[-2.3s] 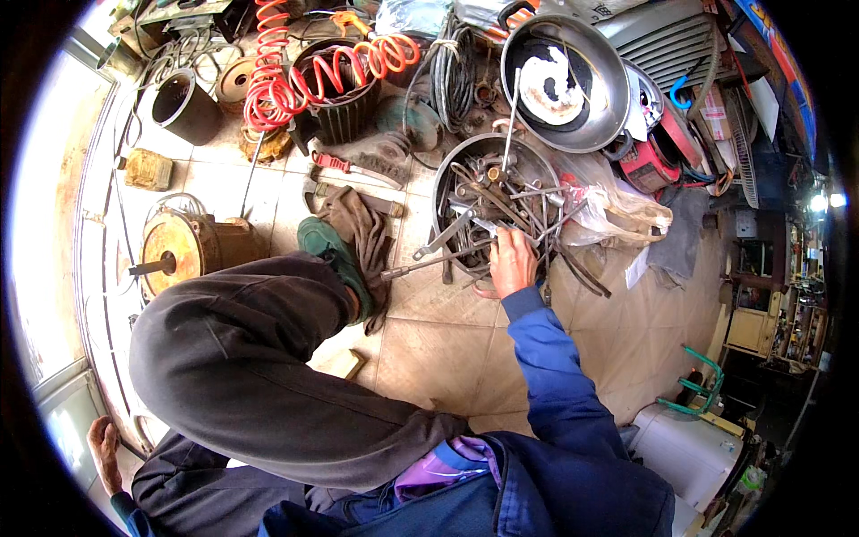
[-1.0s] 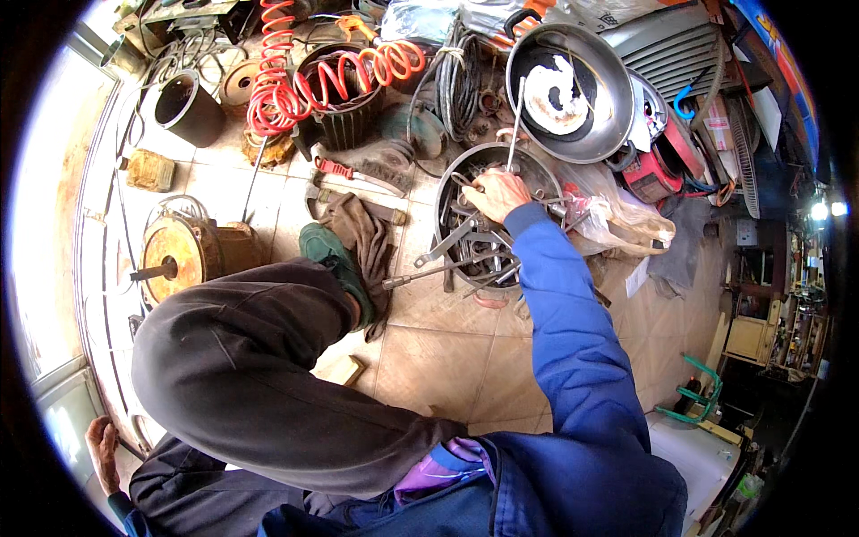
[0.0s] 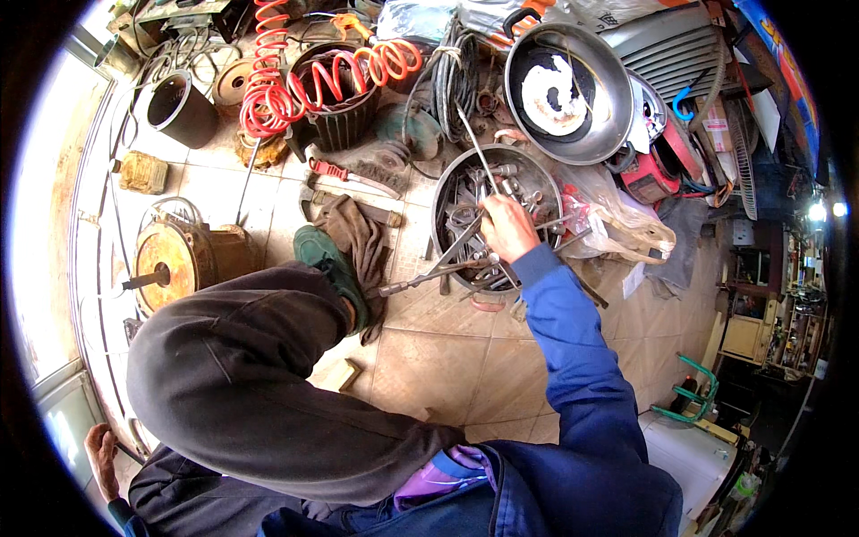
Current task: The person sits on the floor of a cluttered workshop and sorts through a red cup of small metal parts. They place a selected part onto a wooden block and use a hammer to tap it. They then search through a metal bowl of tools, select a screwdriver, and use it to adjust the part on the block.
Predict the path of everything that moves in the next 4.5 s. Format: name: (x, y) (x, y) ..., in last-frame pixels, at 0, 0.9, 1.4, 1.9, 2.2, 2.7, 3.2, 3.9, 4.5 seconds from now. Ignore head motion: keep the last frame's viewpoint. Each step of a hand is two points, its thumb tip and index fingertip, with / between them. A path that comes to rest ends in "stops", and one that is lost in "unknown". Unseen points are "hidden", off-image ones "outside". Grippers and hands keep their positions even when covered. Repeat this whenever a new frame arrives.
right hand: (487, 218)/(485, 207) (514, 212)/(518, 205) (481, 205)/(489, 196) (466, 202)/(470, 192) (471, 198)/(478, 191) (468, 208)/(472, 198) (471, 206)/(481, 205) (444, 234)/(448, 233) (452, 193)/(457, 196)

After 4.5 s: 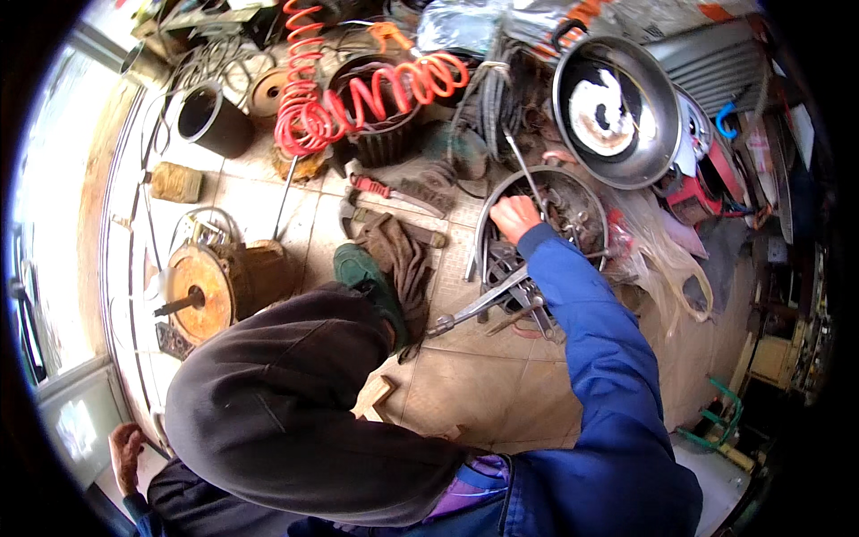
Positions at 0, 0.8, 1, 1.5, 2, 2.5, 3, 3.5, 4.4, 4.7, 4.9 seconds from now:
rusty electric motor with shaft: (221, 285) (221, 285) (221, 285) (221, 285) (221, 285) (221, 285) (219, 285) (225, 267) (222, 279) stops
small silver wrench: hidden (541, 218) (509, 201) hidden (208, 279) (188, 275) (268, 279) (292, 293) (268, 296) (270, 295) (264, 300)
left hand: (135, 433)/(136, 429) (138, 436)/(135, 427) (135, 428)/(131, 418) (133, 434)/(125, 419) (138, 423)/(130, 407) (142, 409)/(131, 384) (200, 287)/(178, 251) (194, 255)/(177, 233) (198, 272)/(167, 254) stops
right hand: (497, 212)/(501, 215) (525, 197)/(523, 195) (534, 184)/(525, 188) unknown

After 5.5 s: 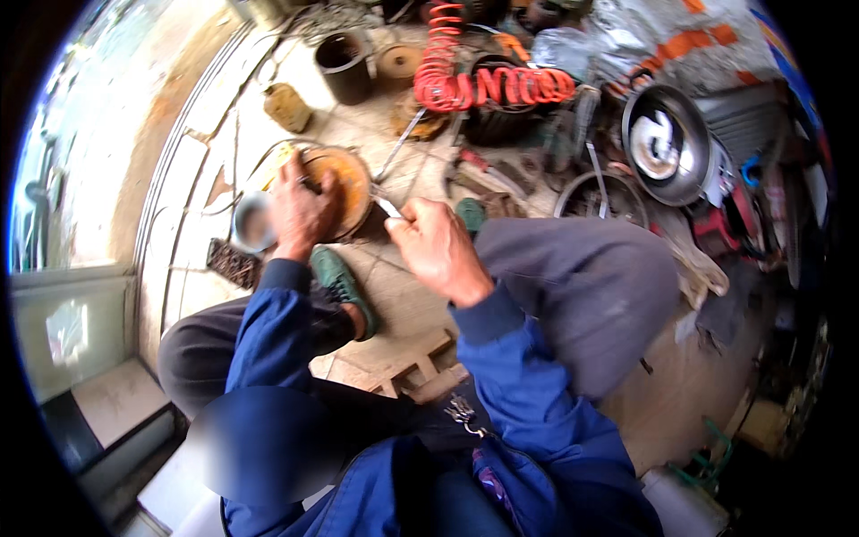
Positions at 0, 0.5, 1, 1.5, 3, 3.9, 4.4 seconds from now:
small silver wrench: (389, 208) (616, 277) hidden hidden hidden hidden hidden
long flat steel wrench: hidden (572, 265) (556, 256) (552, 190) (391, 188) (404, 202) (385, 188)
left hand: (331, 171)/(299, 150) (312, 168)/(282, 151) (304, 171)/(275, 154) (314, 182)/(286, 162) (333, 175)/(297, 154) stops
right hand: (407, 218)/(418, 227) (599, 281)/(594, 282) (535, 257)/(527, 266) (552, 179)/(530, 197) (393, 191)/(405, 188) (407, 202)/(425, 219) (389, 189)/(402, 178)

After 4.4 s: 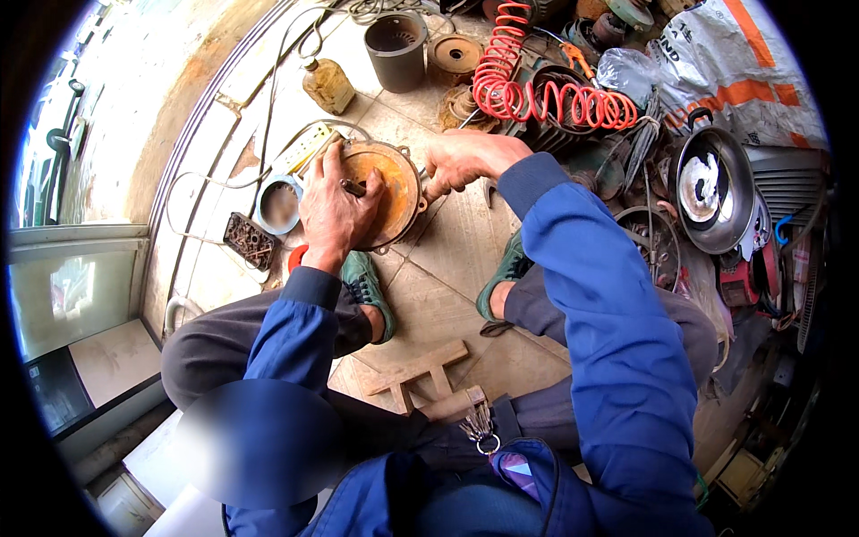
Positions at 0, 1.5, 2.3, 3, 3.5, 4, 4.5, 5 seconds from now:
long flat steel wrench: (428, 192) (435, 209) (428, 188) (403, 241) (442, 216) (430, 195) (419, 245) (438, 215)
right hand: (433, 196)/(449, 186) (443, 206)/(462, 215) (431, 195)/(442, 181) (407, 237)/(392, 257) (451, 216)/(461, 228) (432, 196)/(446, 191) (421, 237)/(417, 263) (446, 219)/(469, 229)

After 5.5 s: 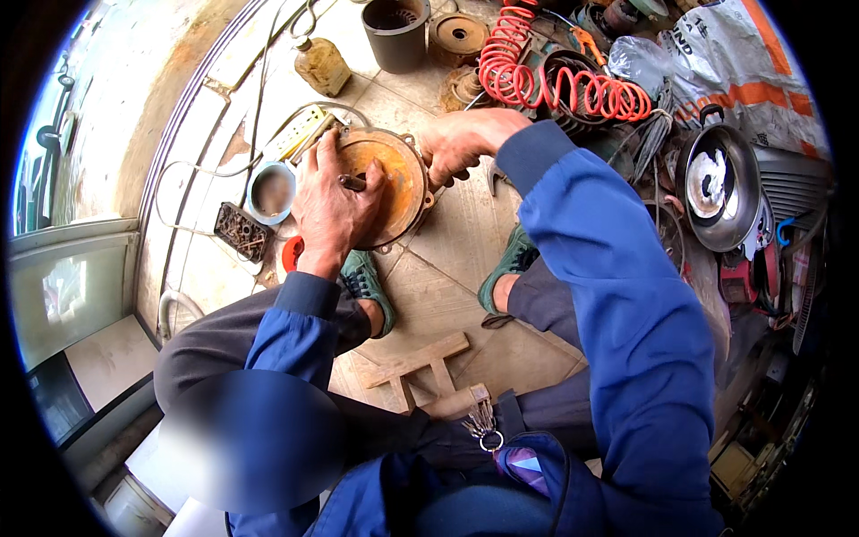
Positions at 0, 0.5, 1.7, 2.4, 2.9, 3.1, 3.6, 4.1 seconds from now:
rusty electric motor with shaft: (385, 187) (383, 185) (415, 185) (421, 187) (421, 189) (414, 197) stops
long flat steel wrench: (434, 183) (423, 242) (481, 145) (438, 260) (424, 245) (430, 247) (422, 244) (400, 265)
left hand: (373, 165)/(331, 131) (374, 163)/(331, 133) (413, 208)/(365, 197) (388, 155)/(395, 150) (374, 165)/(388, 161) (347, 144)/(331, 127) (145, 213)/(126, 181) (168, 226)/(151, 205)
right hand: (438, 188)/(448, 182) (422, 229)/(420, 259) (460, 153)/(471, 168) (454, 263)/(460, 278) (437, 250)/(441, 267) (432, 248)/(439, 267) (430, 252)/(429, 273) (407, 271)/(401, 288)

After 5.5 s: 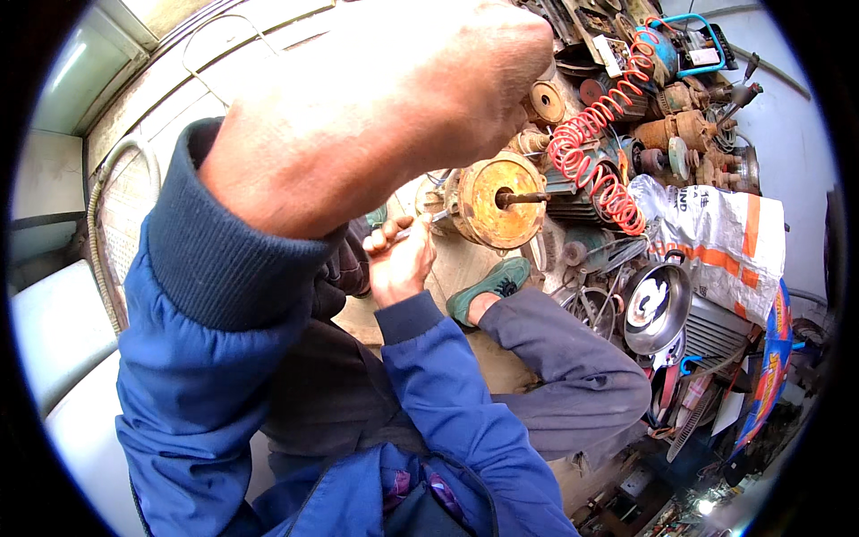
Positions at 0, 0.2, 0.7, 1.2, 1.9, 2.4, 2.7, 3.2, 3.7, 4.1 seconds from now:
long flat steel wrench: (413, 228) (425, 233) (466, 252) (469, 255) (464, 266) (474, 262) (491, 259) (491, 262) (433, 268) (442, 260)
left hand: (503, 130)/(492, 87) (496, 120)/(481, 76) (517, 124)/(501, 78) (501, 146)/(495, 161) (486, 160)/(458, 146) (484, 158)/(464, 155) stops
right hand: (428, 216)/(400, 220) (429, 232)/(403, 234) (473, 238)/(455, 256) (471, 248)/(462, 266) (472, 276)/(466, 288) (478, 265)/(472, 281) (484, 260)/(483, 272) (490, 260)/(491, 270) (451, 266)/(423, 285) (450, 270)/(430, 282)

